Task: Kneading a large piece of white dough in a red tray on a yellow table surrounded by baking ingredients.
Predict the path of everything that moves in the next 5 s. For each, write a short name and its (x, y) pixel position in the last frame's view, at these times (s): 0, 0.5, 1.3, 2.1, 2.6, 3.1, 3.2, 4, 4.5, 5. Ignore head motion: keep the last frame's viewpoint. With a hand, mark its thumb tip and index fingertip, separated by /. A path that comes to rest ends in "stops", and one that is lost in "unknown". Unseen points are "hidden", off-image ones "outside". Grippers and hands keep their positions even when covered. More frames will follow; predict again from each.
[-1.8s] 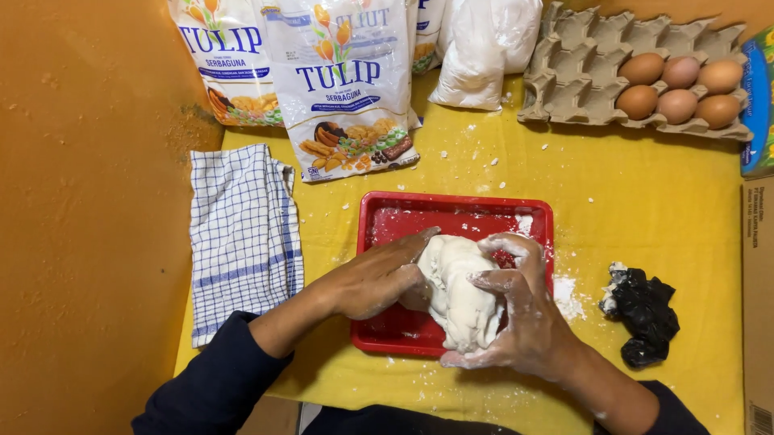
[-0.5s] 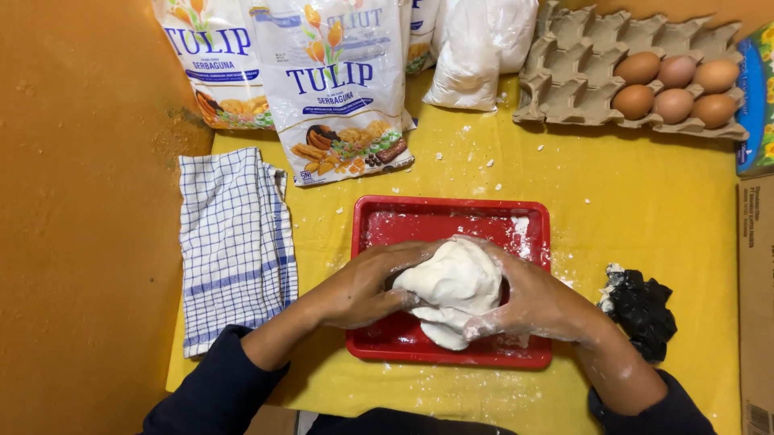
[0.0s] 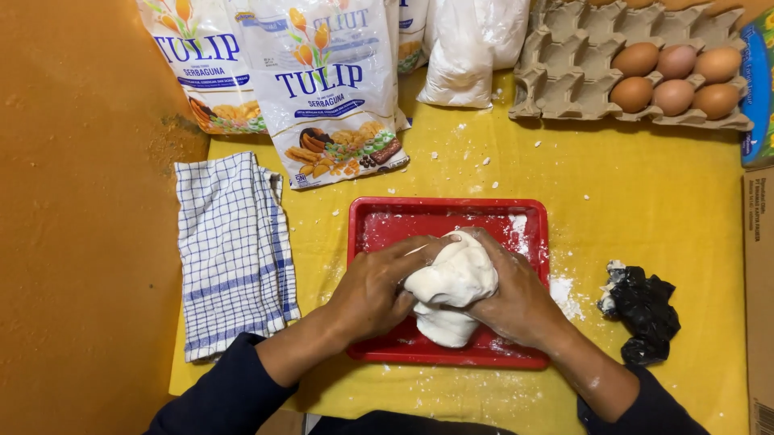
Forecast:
large lump of white dough: (451, 285) (444, 286) (453, 293) (451, 293) (452, 297) (453, 294) (453, 295) (442, 295) stops
left hand: (417, 286)/(448, 248) (398, 301)/(449, 242) (425, 325)/(441, 250) (410, 307)/(437, 239) (442, 318)/(421, 248) (435, 293)/(428, 256) (434, 297)/(428, 250) (385, 308)/(400, 273) (380, 313)/(400, 258) (382, 315)/(401, 262)
right hand: (450, 306)/(455, 238) (440, 296)/(450, 242) (468, 329)/(462, 256) (482, 329)/(468, 263) (476, 328)/(461, 274) (472, 314)/(470, 305) (474, 316)/(471, 288) (487, 306)/(488, 288) (475, 282)/(480, 278) (473, 281)/(482, 270)

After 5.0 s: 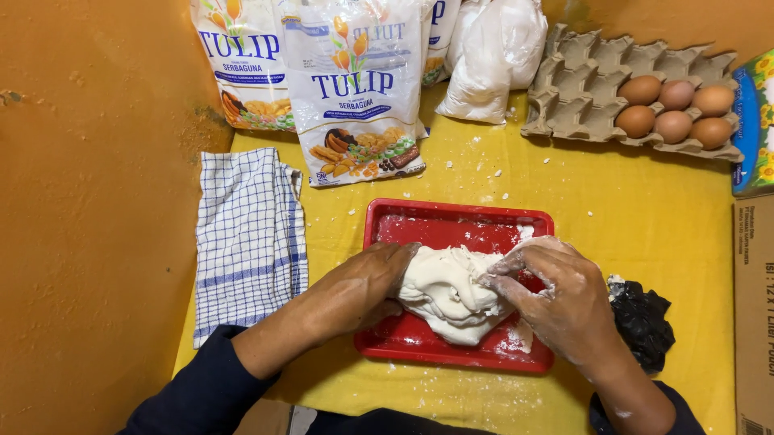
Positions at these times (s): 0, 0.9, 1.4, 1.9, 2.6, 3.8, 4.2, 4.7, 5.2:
large lump of white dough: (453, 291) (465, 280) (468, 255) (480, 263) (479, 273) (475, 283) (474, 281) (478, 278) (468, 309)
left hand: (395, 311)/(418, 259) (421, 266)/(436, 221) (432, 259)/(449, 187) (465, 280)/(471, 222) (457, 252)/(429, 267) (431, 293)/(455, 259) (422, 319)/(441, 233) (436, 271)/(442, 228) (458, 263)/(466, 255)
right hand: (490, 279)/(498, 269) (479, 336)/(504, 253) (494, 308)/(507, 255) (485, 289)/(499, 215) (523, 269)/(493, 259) (492, 310)/(490, 252) (503, 338)/(498, 233) (497, 334)/(518, 230) (487, 349)/(534, 297)

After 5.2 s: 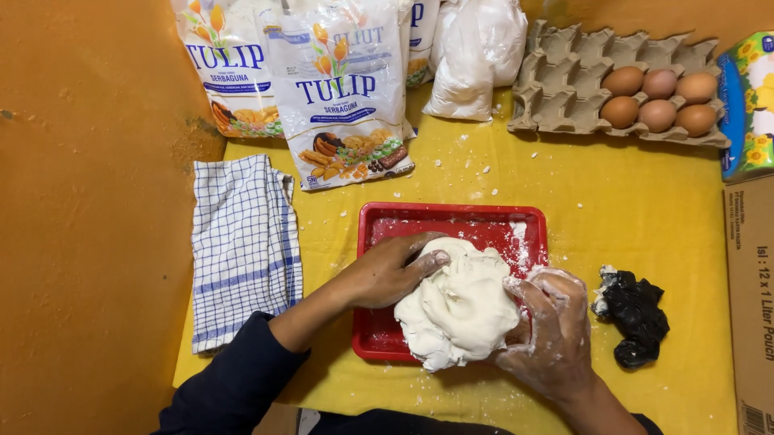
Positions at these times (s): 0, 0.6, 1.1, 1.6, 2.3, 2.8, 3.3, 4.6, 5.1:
large lump of white dough: (458, 302) (457, 296) (456, 288) (456, 276) (459, 278) (457, 294) (459, 295) (464, 293) (452, 296)
left hand: (445, 256)/(455, 250) (423, 375)/(455, 279) (446, 334)/(435, 281) (452, 277)/(410, 281) (454, 310)/(429, 234) (451, 305)/(446, 266) (449, 283)/(445, 272) (425, 269)/(440, 218) (433, 274)/(447, 238)
right hand: (480, 342)/(523, 288) (459, 345)/(474, 284) (474, 329)/(472, 281) (453, 303)/(474, 226) (468, 335)/(471, 248) (472, 337)/(471, 255) (469, 305)/(467, 257) (531, 330)/(510, 292) (462, 344)/(463, 303)

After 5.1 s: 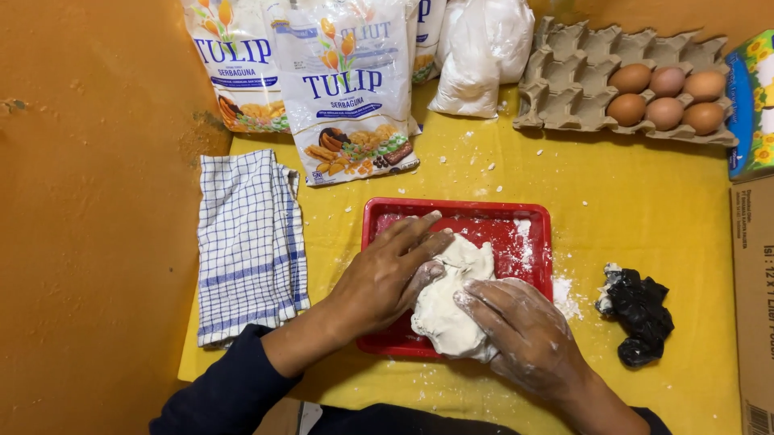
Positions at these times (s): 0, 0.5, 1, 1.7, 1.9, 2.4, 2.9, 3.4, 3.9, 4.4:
large lump of white dough: (455, 294) (450, 295) (438, 275) (439, 276) (444, 277) (452, 293) (460, 287) (463, 280) (453, 279) (460, 267)
left hand: (436, 271)/(450, 236) (439, 336)/(442, 296) (433, 277)/(410, 256) (437, 298)/(420, 235) (448, 291)/(415, 226) (465, 312)/(438, 222) (481, 339)/(446, 223) (444, 261)/(461, 256) (458, 227)/(445, 244) (455, 300)/(441, 217)
right hand: (464, 341)/(466, 300) (479, 342)/(466, 297) (456, 314)/(451, 272) (457, 314)/(460, 233) (449, 319)/(459, 245) (442, 338)/(455, 270) (445, 325)/(461, 238) (478, 275)/(463, 249) (470, 226)/(474, 256) (497, 274)/(496, 224)

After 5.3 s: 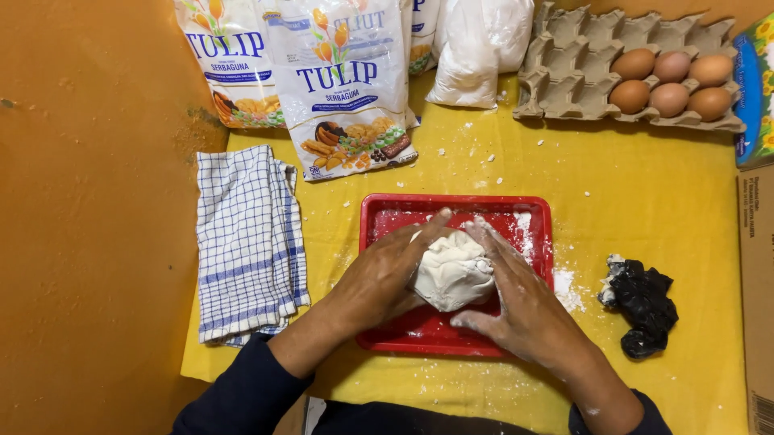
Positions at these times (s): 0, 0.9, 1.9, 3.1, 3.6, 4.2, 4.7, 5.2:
left hand: (441, 293)/(444, 214) (460, 219)/(449, 228) (431, 302)/(424, 207) (430, 291)/(439, 272) (453, 287)/(434, 273) (434, 253)/(426, 227) (441, 223)/(435, 215) (445, 225)/(439, 238)
right hand: (450, 327)/(467, 226) (464, 223)/(475, 244) (475, 310)/(489, 218) (467, 319)/(458, 277) (469, 307)/(476, 255) (477, 274)/(489, 227) (470, 233)/(478, 225) (461, 231)/(457, 244)

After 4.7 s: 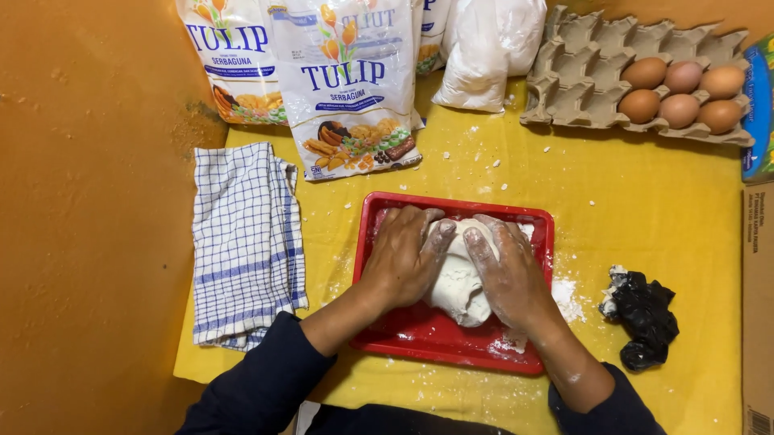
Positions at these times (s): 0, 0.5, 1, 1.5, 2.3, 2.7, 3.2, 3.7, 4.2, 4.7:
left hand: (447, 231)/(440, 221) (451, 232)/(444, 244) (458, 231)/(444, 247) (443, 256)/(442, 234) (447, 284)/(429, 210) (449, 331)/(433, 227) (444, 297)/(439, 249) (428, 325)/(432, 240) (425, 287)/(434, 257) (418, 313)/(458, 243)
right hand: (477, 242)/(483, 232) (468, 239)/(462, 251) (474, 231)/(474, 248) (519, 302)/(529, 255) (500, 329)/(513, 251) (459, 333)/(490, 246) (491, 308)/(489, 263) (463, 327)/(487, 280) (465, 320)/(472, 284) (464, 317)/(477, 249)

